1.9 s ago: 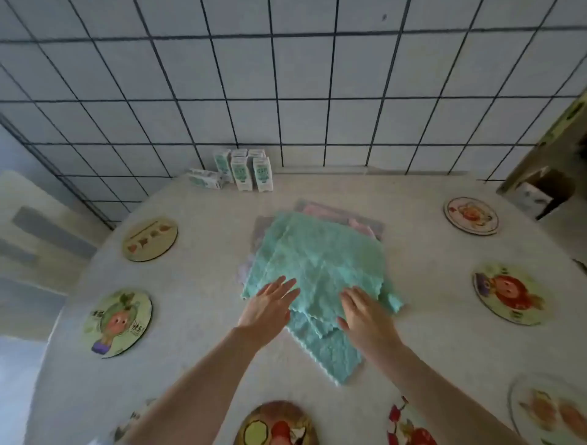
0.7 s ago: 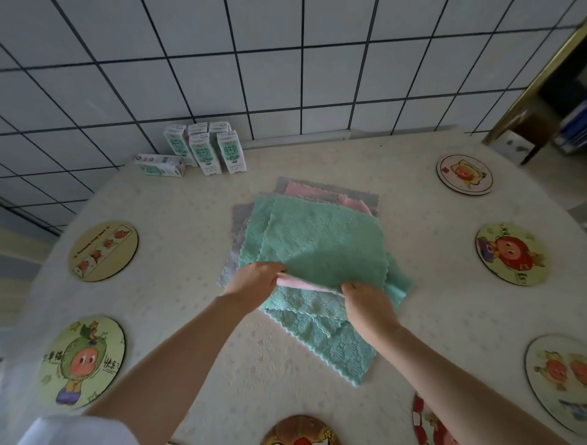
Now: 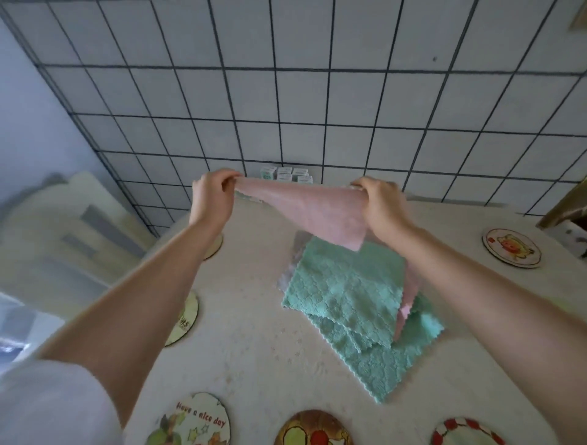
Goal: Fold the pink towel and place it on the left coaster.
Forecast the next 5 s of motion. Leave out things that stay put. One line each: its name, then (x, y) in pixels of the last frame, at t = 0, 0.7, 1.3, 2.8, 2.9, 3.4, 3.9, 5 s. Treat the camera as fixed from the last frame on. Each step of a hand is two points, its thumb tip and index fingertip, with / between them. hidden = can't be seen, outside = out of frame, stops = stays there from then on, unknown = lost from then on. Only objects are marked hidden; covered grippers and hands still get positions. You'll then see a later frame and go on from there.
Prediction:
pink and mint green towel: (316, 209) (196, 349) (209, 350) (223, 316) (223, 316) (221, 313) (219, 318) (198, 377)
left hand: (229, 179)/(238, 174) (132, 403)/(141, 397) outside/(191, 402) (178, 303)/(177, 308) (173, 300)/(173, 307) (221, 367)/(224, 333) (176, 380)/(176, 347) (189, 423)/(209, 395)
right hand: (370, 196)/(352, 185) (265, 394)/(255, 382) (266, 403)/(265, 394) (275, 295)/(280, 299) (277, 293)/(282, 295) (254, 355)/(243, 336) (273, 346)/(266, 339) (265, 410)/(231, 390)

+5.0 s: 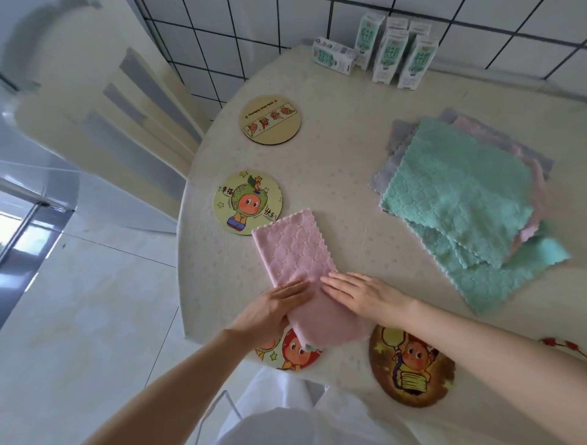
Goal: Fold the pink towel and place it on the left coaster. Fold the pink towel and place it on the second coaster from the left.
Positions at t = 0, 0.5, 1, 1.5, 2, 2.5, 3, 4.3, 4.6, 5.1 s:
pink and mint green towel: (305, 271) (294, 245) (291, 246) (291, 247) (291, 249) (293, 201) (277, 117) (272, 116) stops
left hand: (299, 309)/(314, 287) (276, 255)/(280, 262) (271, 254)/(277, 262) (276, 267)/(259, 235) (269, 262)/(266, 259) (276, 209)/(275, 211) (255, 124)/(254, 126) (340, 169)/(338, 163) (398, 215)/(409, 205) (414, 221)/(430, 210)
right hand: (361, 305)/(328, 284) (317, 243)/(336, 252) (312, 238)/(331, 241) (318, 249)/(332, 237) (318, 244)/(324, 237) (313, 192)/(319, 189) (299, 105)/(299, 100) (404, 191)/(398, 182) (459, 238)/(453, 225) (469, 244)/(470, 232)

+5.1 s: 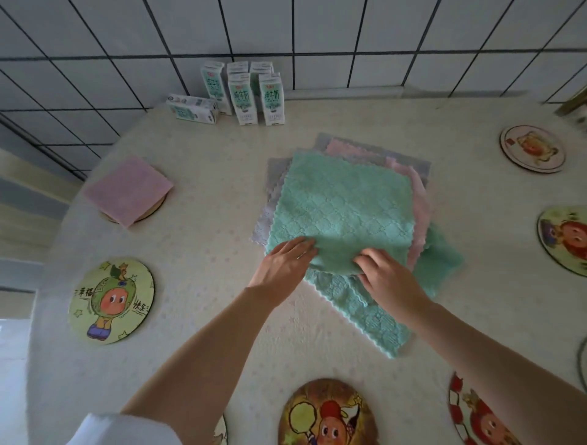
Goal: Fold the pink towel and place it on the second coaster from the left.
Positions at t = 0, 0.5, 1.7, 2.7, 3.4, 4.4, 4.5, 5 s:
pink and mint green towel: (344, 211) (343, 202) (171, 266) (204, 319) (208, 310) (199, 304) stops
left hand: (303, 267)/(315, 252) (300, 256)/(308, 244) (87, 343)/(96, 319) (104, 340)/(103, 336) (113, 297)/(115, 302) (192, 373)/(189, 331) (190, 376)/(185, 332) (143, 399)/(130, 360)
right hand: (363, 279)/(360, 266) (391, 253)/(368, 237) (230, 300)/(225, 294) (262, 282)/(257, 281) (259, 261)/(258, 266) (230, 335)/(201, 308) (229, 348)/(204, 325) (278, 336)/(253, 317)

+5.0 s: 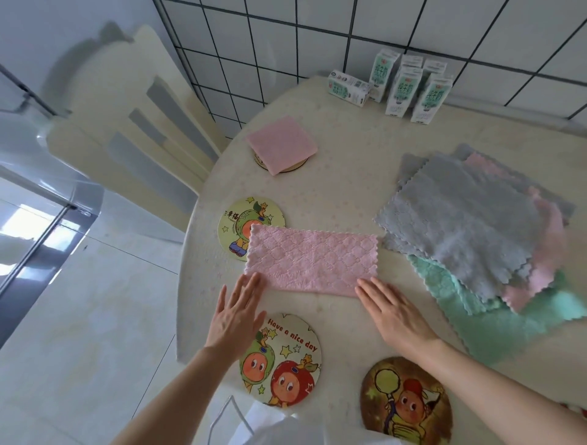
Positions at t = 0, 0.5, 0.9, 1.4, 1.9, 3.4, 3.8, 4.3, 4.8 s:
pink and mint green towel: (312, 261) (312, 260) (309, 269) (306, 315) (301, 324) (288, 298) (287, 294) (278, 299) (286, 296)
left hand: (265, 311)/(259, 279) (269, 302)/(259, 272) (298, 311)/(294, 277) (317, 369)/(328, 342) (292, 368)/(304, 346) (255, 294)/(256, 298) (241, 286)/(246, 287) (261, 294)/(251, 277) (253, 283)/(244, 274)
right hand: (387, 308)/(363, 284) (381, 305)/(366, 291) (374, 316)/(357, 306) (363, 343)/(339, 327) (360, 338)/(327, 327) (302, 271)/(305, 269) (301, 255)/(307, 258) (293, 292)/(291, 273) (321, 306)/(326, 288)

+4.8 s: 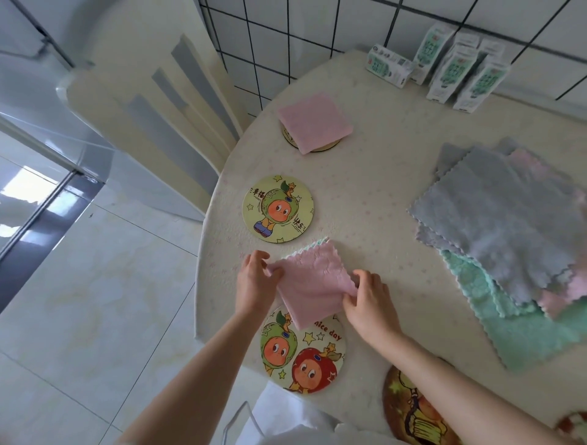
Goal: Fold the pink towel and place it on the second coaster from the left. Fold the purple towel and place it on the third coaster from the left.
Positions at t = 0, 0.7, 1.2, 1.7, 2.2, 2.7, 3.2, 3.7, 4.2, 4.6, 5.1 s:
pink and mint green towel: (312, 282) (304, 257) (282, 199) (279, 202) (277, 207) (288, 210) (281, 208) stops
purple and gray towel: (493, 218) (493, 218) (493, 218) (493, 218) (493, 218) (493, 218) (493, 218) (504, 209) (505, 208) (509, 200) (485, 150)
left hand: (279, 266)/(269, 256) (274, 225)/(270, 228) (256, 174)/(249, 167) (245, 191)/(243, 196) (244, 196)/(243, 196) (273, 195)/(273, 183) (423, 242)/(426, 230) (469, 267)/(495, 252) (483, 256)/(487, 250) (456, 189)/(465, 190) (426, 115)/(449, 98)
right hand: (348, 295)/(354, 277) (328, 266)/(330, 269) (312, 208)/(309, 203) (309, 209)/(310, 211) (311, 216)/(312, 213) (369, 235)/(368, 228) (497, 281)/(502, 274) (501, 288)/(511, 275) (528, 265)/(524, 266) outside outside

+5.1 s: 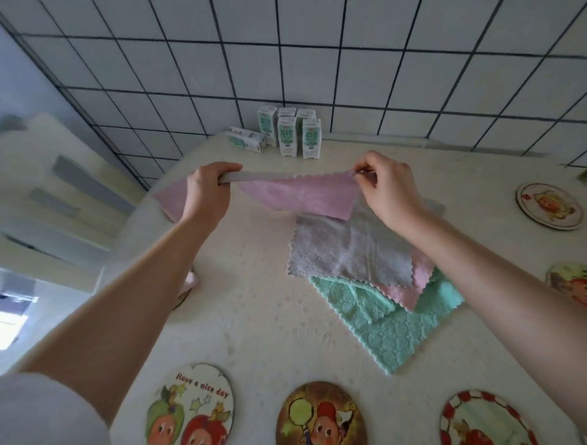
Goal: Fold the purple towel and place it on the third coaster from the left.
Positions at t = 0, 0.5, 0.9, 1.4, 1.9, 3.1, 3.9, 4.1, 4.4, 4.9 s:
purple and gray towel: (298, 191) (249, 314) (251, 391) (256, 366) (260, 355) (255, 352) (257, 354) (257, 353) (254, 361) (275, 398)
left hand: (219, 182)/(235, 166) (181, 371)/(193, 351) outside (178, 367)/(180, 361) (192, 342)/(195, 345) (248, 433)/(248, 383) (193, 443)/(189, 401) (216, 427)/(216, 386) (281, 408)/(272, 362) outside/(297, 412)
right hand: (358, 173)/(354, 172) (323, 361)/(309, 347) outside (317, 353)/(318, 348) (315, 321)/(317, 321) (285, 413)/(272, 383) (344, 417)/(321, 391) (339, 401)/(320, 390) (314, 409)/(306, 406) (337, 398)/(298, 391)

